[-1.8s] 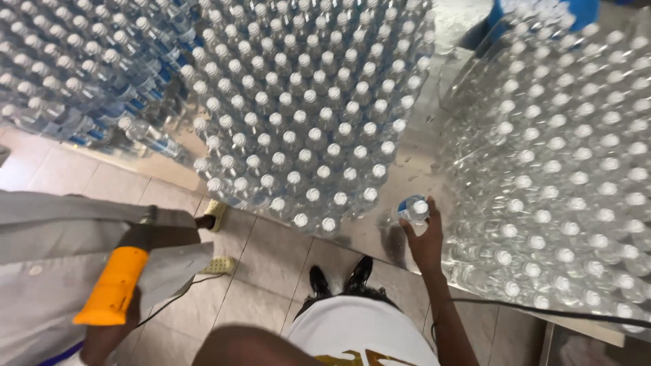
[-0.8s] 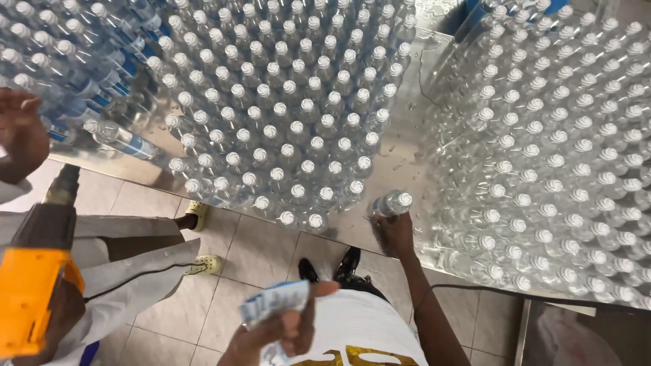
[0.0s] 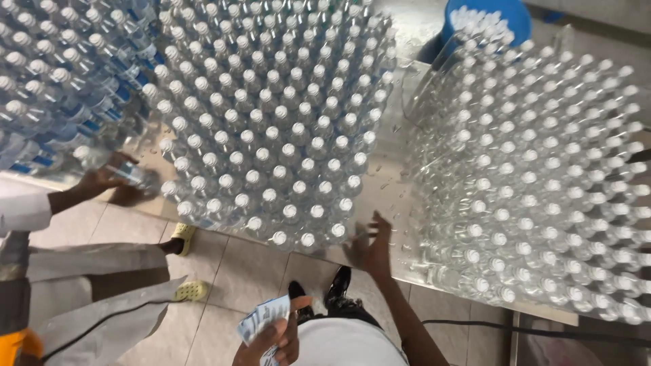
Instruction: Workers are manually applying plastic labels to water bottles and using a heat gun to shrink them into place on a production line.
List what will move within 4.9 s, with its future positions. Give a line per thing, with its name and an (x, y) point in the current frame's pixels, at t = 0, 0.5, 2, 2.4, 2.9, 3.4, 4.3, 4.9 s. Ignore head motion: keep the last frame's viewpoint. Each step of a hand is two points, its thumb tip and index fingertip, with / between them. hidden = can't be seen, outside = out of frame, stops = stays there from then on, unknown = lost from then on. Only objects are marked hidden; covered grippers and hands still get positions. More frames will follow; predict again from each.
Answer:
stack of blue and white labels: (264, 319) (287, 305) (342, 287) (320, 287) (305, 297) (289, 311) (304, 269) (289, 292)
clear white-capped water bottle: hidden (460, 129) (394, 223) (393, 218) (391, 216) (378, 238) (340, 234) (338, 228)
blue and white label sleeve: hidden hidden (403, 220) (395, 215) (386, 219) (367, 242) hidden hidden
left hand: (286, 318)/(308, 300) (294, 298)/(312, 281) (344, 271)/(371, 277) (322, 273)/(346, 276) (304, 283)/(327, 283) (289, 295)/(313, 295) (298, 254)/(315, 254) (293, 281)/(311, 279)
right hand: (348, 239)/(377, 210) (450, 132)/(462, 131) (420, 216)/(418, 206) (397, 231)/(411, 205) (379, 230)/(392, 215) (359, 252)/(370, 240) (315, 256)/(348, 228) (396, 223)/(421, 202)

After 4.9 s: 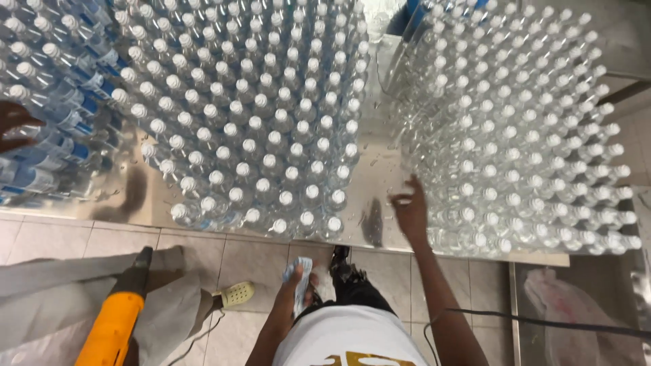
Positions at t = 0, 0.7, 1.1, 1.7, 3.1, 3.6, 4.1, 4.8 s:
stack of blue and white labels: (298, 279) (353, 194) (361, 188) (347, 211) (336, 197) (320, 191) (331, 183) (348, 171)
clear white-capped water bottle: hidden (415, 110) (395, 142) (388, 146) (384, 138) (386, 53) (360, 7) (365, 3)
blue and white label sleeve: hidden hidden hidden (372, 190) (379, 143) (379, 64) (357, 21) hidden
left hand: (300, 267)/(317, 264) (342, 175)/(370, 176) (357, 171)/(382, 180) (348, 191)/(370, 198) (329, 175)/(361, 180) (304, 181)/(341, 177) unknown
right hand: (391, 196)/(412, 172) (404, 121)/(416, 104) (387, 157)/(398, 138) (387, 180)/(386, 169) (372, 152)/(382, 139) (370, 71)/(382, 66) (351, 31)/(363, 13) (417, 87)/(423, 85)

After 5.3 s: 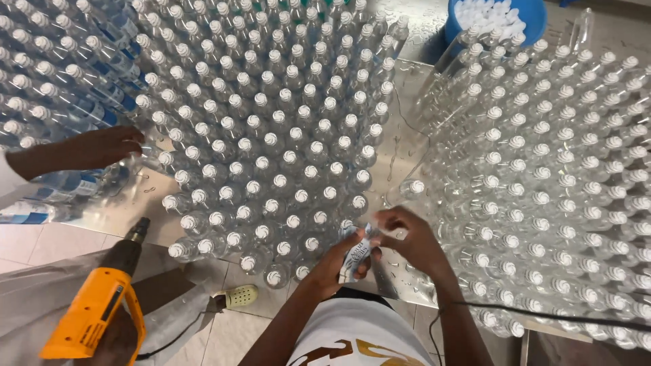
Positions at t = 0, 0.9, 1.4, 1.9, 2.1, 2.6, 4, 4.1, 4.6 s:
stack of blue and white labels: (356, 256) (357, 256) (353, 256) (349, 252) (351, 248) (346, 232) (360, 266) (362, 266) (362, 258)
clear white-capped water bottle: (410, 190) (410, 190) (412, 189) (404, 185) (402, 171) (408, 74) (404, 59) stops
blue and white label sleeve: hidden (417, 191) (410, 189) (398, 188) (397, 177) (401, 87) hidden hidden hidden
blue and white label sleeve: hidden hidden hidden hidden hidden hidden (371, 246) (375, 249) (404, 199)
left hand: (362, 232)/(381, 242) (357, 233)/(381, 242) (351, 233)/(377, 242) (347, 230)/(374, 239) (349, 226)/(376, 235) (341, 212)/(369, 218) (368, 245)/(385, 258) (368, 247)/(386, 260) (359, 241)/(386, 246)
right hand: (377, 234)/(382, 216) (432, 186)/(435, 178) (403, 201)/(434, 181) (388, 198)/(403, 184) (389, 184)/(403, 170) (392, 97)/(405, 90) (373, 252)/(370, 233) (378, 251)/(378, 236) (422, 199)/(421, 187)

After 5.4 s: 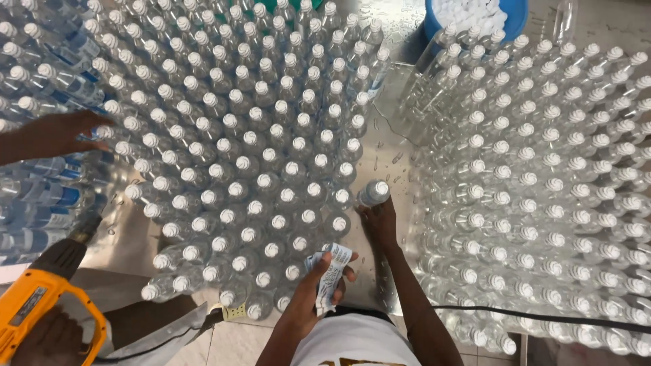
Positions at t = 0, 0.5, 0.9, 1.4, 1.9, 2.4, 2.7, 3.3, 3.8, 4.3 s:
stack of blue and white labels: (332, 274) (324, 248) (323, 254) (317, 273) (339, 292) (344, 310) (338, 302) (333, 297) (331, 275) (335, 250)
clear white-capped water bottle: (374, 193) (379, 100) (383, 91) stops
clear white-capped water bottle: hidden hidden hidden (442, 86) (382, 215) (380, 236) (380, 236) (380, 219) (378, 202) (378, 169)
blue and white label sleeve: (370, 196) (375, 112) (377, 107) stops
blue and white label sleeve: hidden hidden hidden hidden hidden (358, 287) (386, 232) (379, 217) (373, 206) (372, 176)
left hand: (328, 253)/(355, 256) (317, 230)/(347, 230) (315, 236)/(345, 233) (308, 258)/(340, 251) (336, 272)/(367, 275) (343, 288)/(365, 287) (337, 284)/(362, 282) (329, 277)/(358, 276) (328, 255)/(356, 255) (329, 229)/(357, 232)
right hand: (358, 205)/(373, 190) (365, 121)/(374, 109) (407, 79)/(436, 51) (432, 88)/(446, 78) (379, 217)/(389, 204) (365, 280)/(363, 265) (403, 234)/(398, 223) (372, 230)/(407, 200) (358, 215)/(389, 186) (360, 179)/(372, 170)

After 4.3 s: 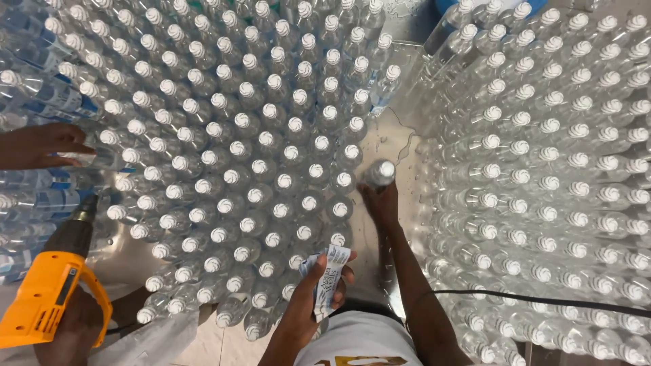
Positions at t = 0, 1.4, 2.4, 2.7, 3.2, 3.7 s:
stack of blue and white labels: (330, 279) (333, 320) (326, 325) (328, 324) (327, 320) (328, 306)
clear white-capped water bottle: (378, 175) (378, 117) stops
clear white-capped water bottle: hidden (380, 240) (380, 256) (382, 243) (381, 234) (380, 181)
blue and white label sleeve: (373, 179) (375, 118) stops
blue and white label sleeve: hidden hidden (384, 253) (387, 238) (377, 237) (374, 187)
left hand: (322, 258)/(354, 255) (328, 301)/(363, 301) (324, 307)/(354, 302) (324, 306)/(356, 300) (327, 299)/(357, 295) (325, 283)/(354, 281)
right hand: (359, 184)/(373, 173) (379, 236)/(390, 232) (404, 260)/(404, 246) (387, 260)/(400, 237) (369, 247)/(398, 215) (367, 198)/(385, 174)

